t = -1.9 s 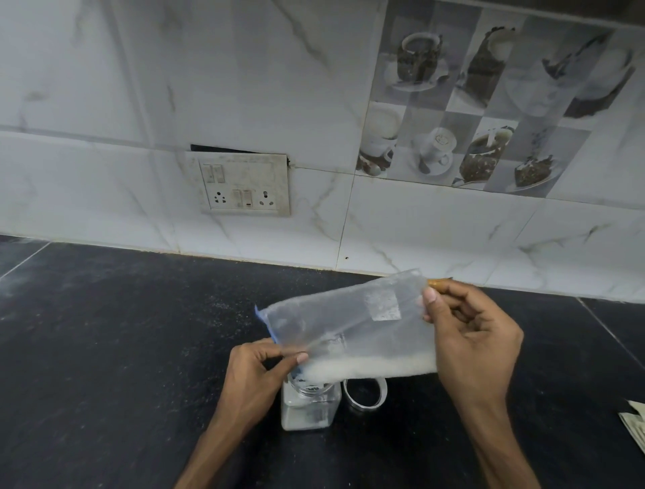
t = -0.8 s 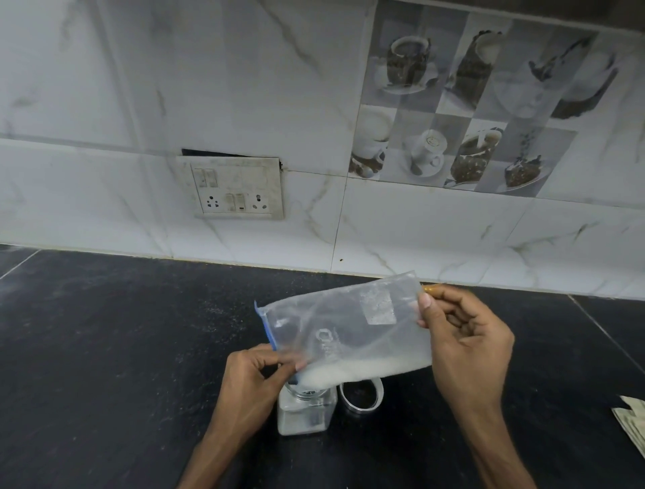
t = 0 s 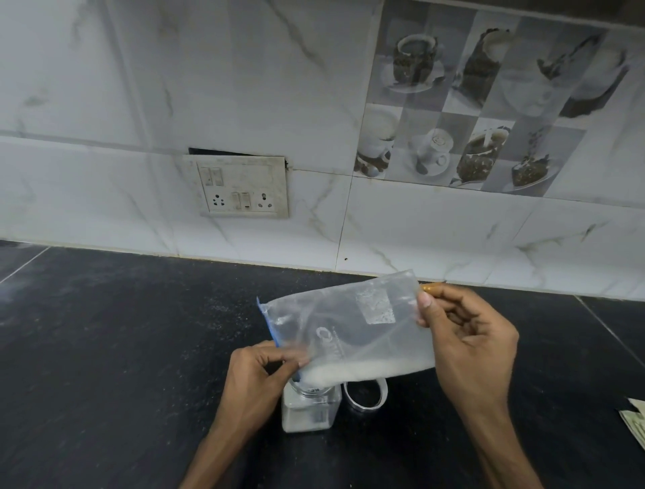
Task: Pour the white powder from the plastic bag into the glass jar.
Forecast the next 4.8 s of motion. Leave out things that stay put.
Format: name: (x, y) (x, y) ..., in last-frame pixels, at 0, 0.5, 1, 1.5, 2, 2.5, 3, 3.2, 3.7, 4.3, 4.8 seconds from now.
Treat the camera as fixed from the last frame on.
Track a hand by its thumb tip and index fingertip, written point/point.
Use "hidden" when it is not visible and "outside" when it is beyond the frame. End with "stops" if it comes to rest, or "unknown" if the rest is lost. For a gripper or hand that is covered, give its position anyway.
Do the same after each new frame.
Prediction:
right hand: (430, 293)/(434, 281) (428, 292)/(432, 281) (432, 292)/(437, 282) (427, 293)/(432, 282) (417, 296)/(419, 283) (412, 313)/(412, 308) (414, 312)/(414, 300) (414, 311)/(417, 297) (415, 309)/(421, 296) (418, 309)/(423, 297) (416, 303)/(421, 293)

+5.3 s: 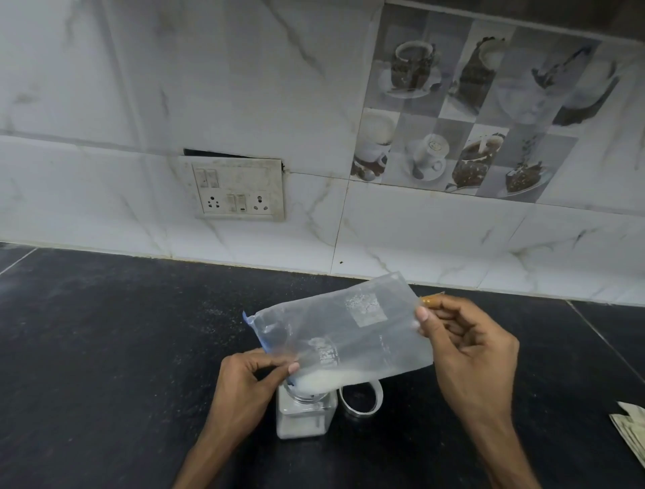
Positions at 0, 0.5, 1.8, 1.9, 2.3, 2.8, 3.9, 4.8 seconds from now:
right hand: (417, 311)/(420, 300) (420, 310)/(428, 299) (405, 352)/(411, 338) (405, 354)/(416, 332) (404, 351)/(425, 328) (401, 353)/(430, 322) (400, 342)/(401, 331) (405, 341)/(405, 331)

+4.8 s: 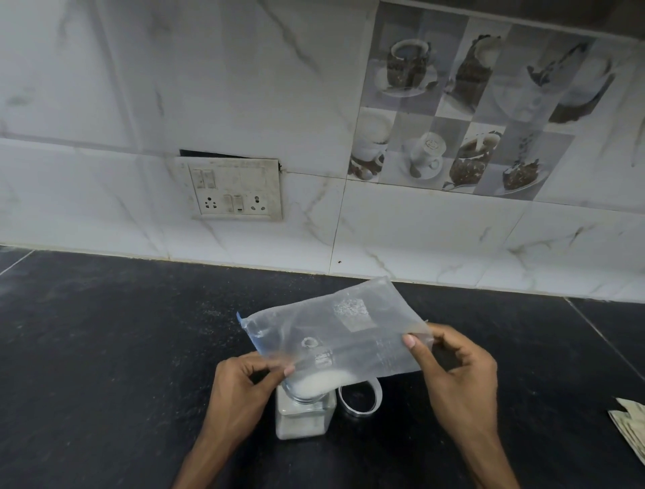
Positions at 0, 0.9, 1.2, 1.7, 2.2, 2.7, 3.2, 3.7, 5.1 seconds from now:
clear plastic bag with blue zip strip: (336, 337) (336, 334) (339, 337) (336, 335) (339, 341) (334, 336) (338, 335) (337, 329) (337, 323)
right hand: (402, 341)/(403, 330) (407, 341)/(408, 333) (412, 339)/(414, 333) (409, 344)/(411, 338) (409, 340)/(413, 330) (410, 342)/(411, 335) (414, 334)/(419, 327) (413, 331)/(420, 324) (412, 324)/(416, 319)

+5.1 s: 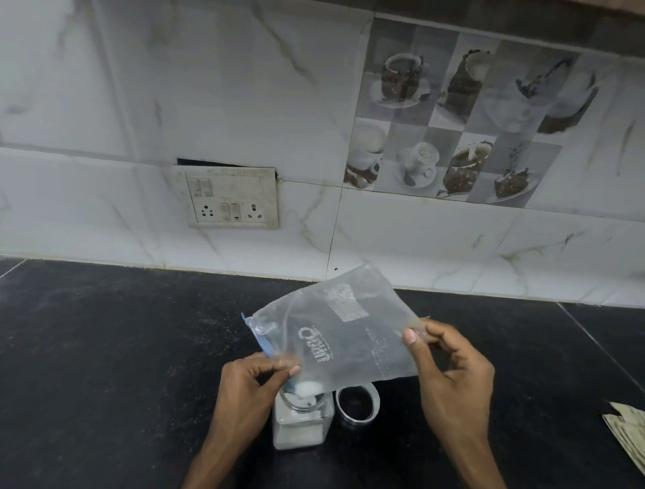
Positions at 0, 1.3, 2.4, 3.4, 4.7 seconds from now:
clear plastic bag with blue zip strip: (335, 331) (316, 331) (322, 331) (323, 335) (346, 337)
left hand: (297, 368)/(304, 360) (290, 378)/(294, 374) (292, 375)/(295, 367) (291, 375)/(295, 367) (280, 336)/(285, 328)
right hand: (409, 331)/(413, 326) (379, 319)/(381, 305) (386, 323)/(389, 313) (394, 322)/(396, 316) (398, 365)/(404, 356)

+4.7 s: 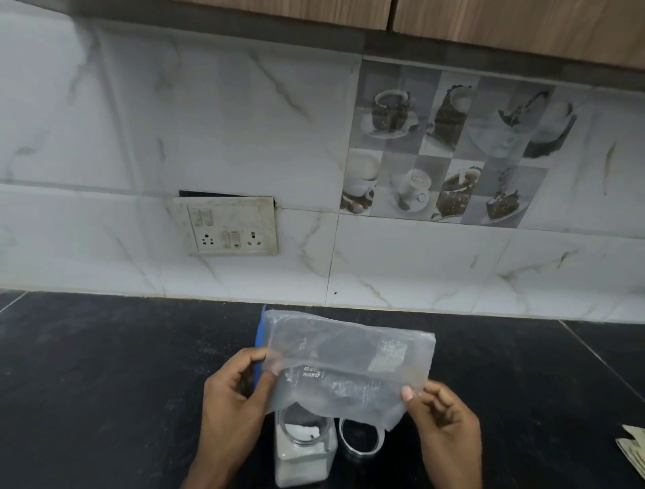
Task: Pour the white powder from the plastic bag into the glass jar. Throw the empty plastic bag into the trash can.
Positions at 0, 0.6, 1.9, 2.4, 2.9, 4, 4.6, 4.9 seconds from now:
clear plastic bag with blue zip strip: (346, 365) (359, 310) (365, 352) (360, 331) (341, 355) (293, 363) outside outside
left hand: (280, 366)/(285, 358) (315, 272)/(278, 203) (302, 321)/(307, 311) (321, 315)/(282, 257) (310, 350)/(309, 321) (269, 365)/(274, 360) outside outside
right hand: (400, 392)/(405, 383) (385, 322)/(388, 316) (407, 346)/(425, 334) (366, 324)/(369, 339) (356, 344)/(349, 325) (335, 360)/(339, 352) outside outside

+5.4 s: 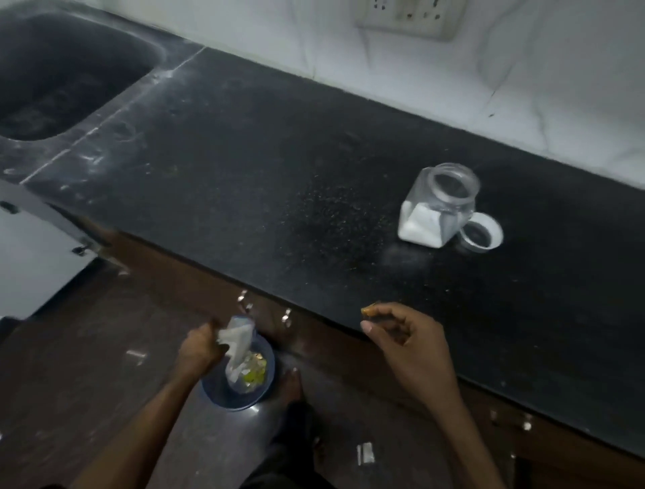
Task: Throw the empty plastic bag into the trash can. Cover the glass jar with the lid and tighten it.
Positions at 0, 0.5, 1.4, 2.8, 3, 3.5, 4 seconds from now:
clear plastic bag with blue zip strip: (237, 345) (278, 348) hidden hidden hidden hidden hidden
round metal jar lid with clear top: (480, 233) (480, 233) (506, 200) (469, 160) (465, 165) (456, 169) (451, 168)
left hand: (227, 350)/(219, 329) (312, 257)/(308, 251) (489, 213)/(475, 128) (465, 222)/(437, 163) (465, 222)/(441, 162) (461, 215)/(443, 160) (454, 211)/(452, 151)
right hand: (364, 324)/(364, 316) (415, 288)/(418, 279) (481, 207)/(504, 176) (475, 150)/(503, 129) (455, 171)/(496, 132) (433, 175)/(448, 140) (432, 176)/(429, 155)

